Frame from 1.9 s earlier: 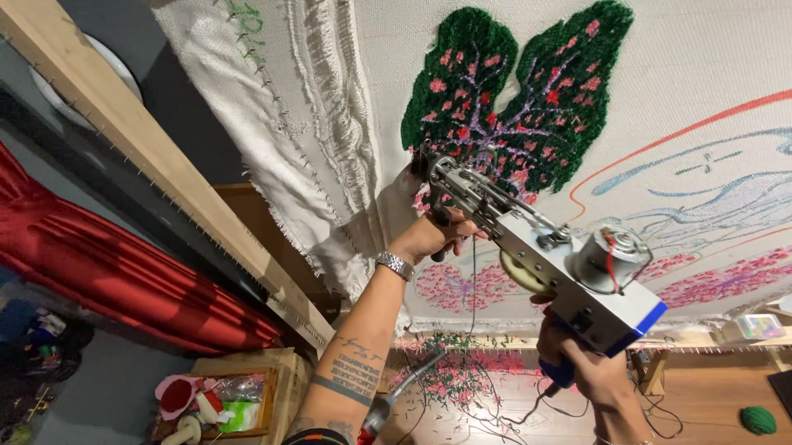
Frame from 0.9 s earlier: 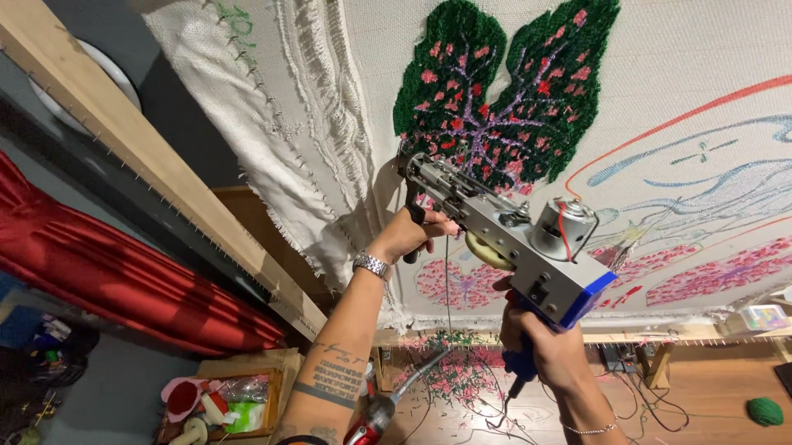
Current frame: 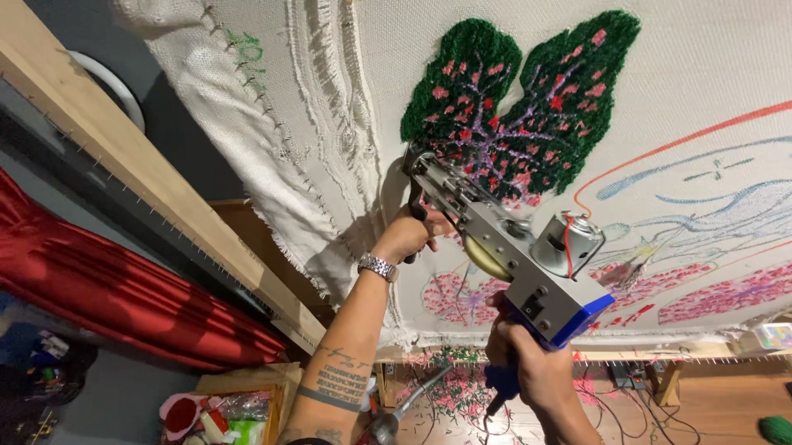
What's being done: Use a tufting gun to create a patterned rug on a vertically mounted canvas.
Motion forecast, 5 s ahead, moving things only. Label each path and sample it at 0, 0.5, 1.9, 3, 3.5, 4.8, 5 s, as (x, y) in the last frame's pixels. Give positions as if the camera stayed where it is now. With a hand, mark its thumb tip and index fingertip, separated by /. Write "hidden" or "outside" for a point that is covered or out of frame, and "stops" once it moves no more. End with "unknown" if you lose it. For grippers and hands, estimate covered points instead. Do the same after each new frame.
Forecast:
silver and blue tufting gun: (510, 247) (559, 254) (646, 307) (573, 285) (563, 275) (539, 257) (537, 257)
left hand: (453, 224)/(448, 227) (485, 231)/(483, 234) (418, 163)/(414, 161) (400, 177)/(403, 178) (465, 240)/(467, 239) (484, 238)/(482, 242) (482, 236)/(480, 241)
right hand: (502, 325)/(494, 307) (569, 345)/(547, 314) (660, 406)/(638, 360) (593, 382)/(573, 341) (587, 370)/(572, 336) (551, 354)/(542, 323) (552, 355)/(543, 324)

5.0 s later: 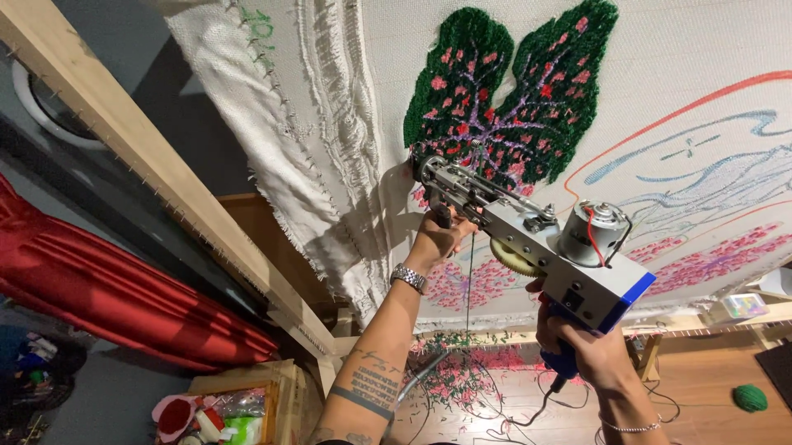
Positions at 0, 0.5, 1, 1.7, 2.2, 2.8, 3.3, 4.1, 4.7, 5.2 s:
silver and blue tufting gun: (527, 236) (509, 226) (475, 231) (497, 230) (544, 245) (524, 243) (494, 216) (499, 224) (549, 241) (524, 240)
left hand: (473, 222)/(472, 227) (461, 212)/(457, 213) (435, 208)/(434, 208) (449, 208)/(445, 207) (480, 221)/(483, 227) (475, 238)/(471, 236) (447, 207)/(445, 204) (449, 206)/(442, 209) (486, 227)/(484, 229) (470, 236)/(466, 241)
right hand: (548, 323)/(538, 296) (525, 307)/(521, 285) (490, 311)/(496, 291) (511, 306)/(506, 284) (562, 330)/(558, 303) (550, 327)/(540, 303) (510, 292)/(508, 287) (515, 301)/(514, 290) (580, 329)/(571, 305) (554, 322)/(537, 295)

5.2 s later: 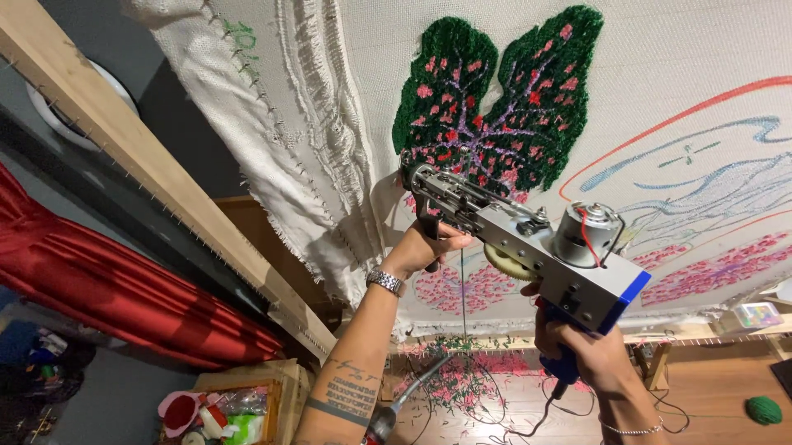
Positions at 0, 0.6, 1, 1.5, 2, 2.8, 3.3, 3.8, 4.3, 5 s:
silver and blue tufting gun: (522, 244) (489, 222) (498, 221) (528, 233) (551, 253) (511, 227) (500, 224) (516, 232) (616, 249) (650, 277)
left hand: (469, 239)/(465, 244) (452, 210)/(446, 215) (451, 207)/(449, 209) (471, 221)/(468, 216) (490, 241)/(486, 237) (460, 217)/(461, 214) (455, 209)/(451, 209) (468, 213)/(458, 225) (507, 237)/(519, 218) (414, 161)/(406, 154)
right hand: (549, 327)/(534, 300) (510, 299)/(504, 282) (516, 300)/(507, 280) (552, 316)/(541, 286) (584, 339)/(573, 315) (543, 306)/(531, 281) (533, 302)/(534, 288) (550, 310)/(550, 294) (642, 335)/(629, 338) (681, 369)/(653, 324)

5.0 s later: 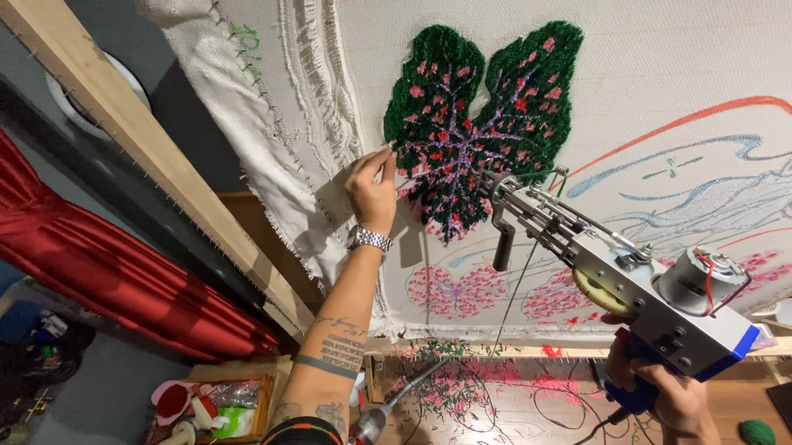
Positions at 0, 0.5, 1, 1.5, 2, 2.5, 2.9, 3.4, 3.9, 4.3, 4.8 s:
silver and blue tufting gun: (616, 277) (601, 272) (583, 276) (576, 279) (569, 283) (562, 288) stops
left hand: (393, 156)/(386, 149) (393, 152)/(390, 141) (385, 156)/(382, 152) (389, 144)/(387, 138) (408, 145)/(401, 142) (417, 152)/(400, 150) (414, 155)/(402, 155) (403, 158)/(398, 155) (399, 148)/(395, 147) (398, 154)/(388, 149) (401, 158)/(391, 158)
right hand: (639, 368)/(617, 323) (625, 364)/(606, 320) (610, 368)/(600, 336) (602, 375)/(595, 345) (596, 382)/(583, 339) (590, 384)/(578, 341) (590, 383)/(579, 344) (591, 377)/(580, 340) (586, 377)/(571, 335) stops

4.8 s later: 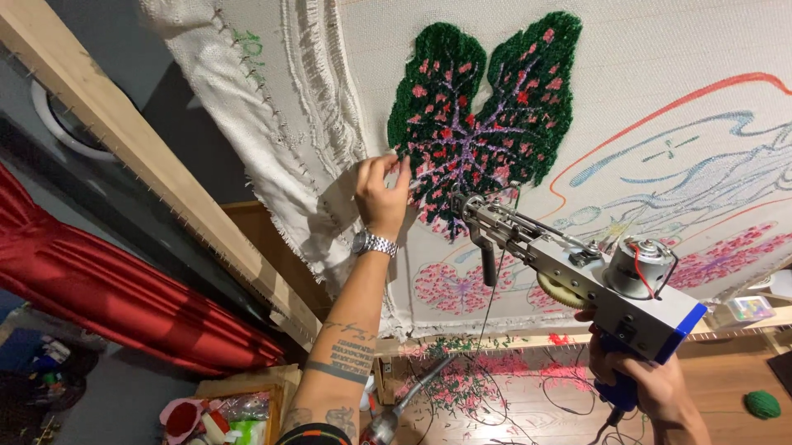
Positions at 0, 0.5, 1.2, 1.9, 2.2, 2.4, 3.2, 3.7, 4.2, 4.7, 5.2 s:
silver and blue tufting gun: (574, 274) (573, 275) (579, 280) (595, 291) (598, 286) (623, 305) (661, 327) (597, 281) (523, 244) (550, 240) (558, 252)
left hand: (407, 160)/(398, 161) (414, 158)/(399, 158) (423, 178)/(409, 172) (419, 183)/(412, 154) (436, 183)/(426, 138) (508, 170)/(526, 127) (563, 152)/(608, 121) (464, 241)/(454, 213) (442, 272)/(447, 268) (461, 280)/(463, 275) (469, 283)/(472, 278)
right hand: (610, 364)/(591, 321) (612, 367)/(593, 325) (612, 374)/(593, 332) (628, 382)/(607, 339) (636, 376)/(618, 339) (658, 398)/(634, 353) (693, 439)/(677, 395) (638, 378)/(622, 341) (599, 296)/(564, 282) (597, 260)/(581, 251) (609, 282)/(594, 267)

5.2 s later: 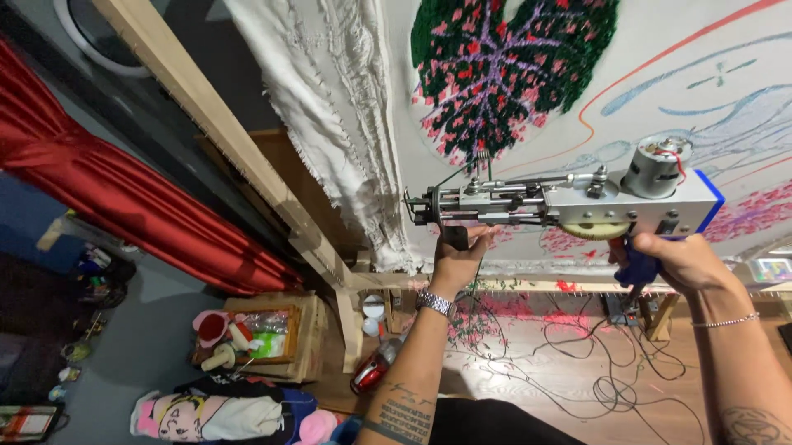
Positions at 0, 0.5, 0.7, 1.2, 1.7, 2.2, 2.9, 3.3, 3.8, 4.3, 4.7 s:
silver and blue tufting gun: (588, 206) (589, 197) (566, 180) (529, 160) (489, 151) (479, 160) (484, 158) (491, 154) (541, 166) (558, 187) (528, 178)
left hand: (489, 233)/(493, 229) (484, 200)/(477, 193) (456, 174)/(455, 185) (432, 156)/(428, 168) (418, 141)/(414, 143) (403, 132)/(390, 145) (399, 126)/(386, 129) (399, 120)/(380, 124) (464, 150)/(466, 145) (488, 175)/(490, 182) (474, 171)/(476, 179)
right hand: (640, 239)/(624, 225) (615, 266)/(610, 245) (581, 251)/(581, 236) (540, 222)/(539, 212) (507, 202)/(520, 174) (488, 224)/(496, 205) (490, 227)/(495, 208) (496, 221)/(499, 207) (560, 238)/(551, 218) (585, 261)/(582, 242) (555, 251)/(552, 234)

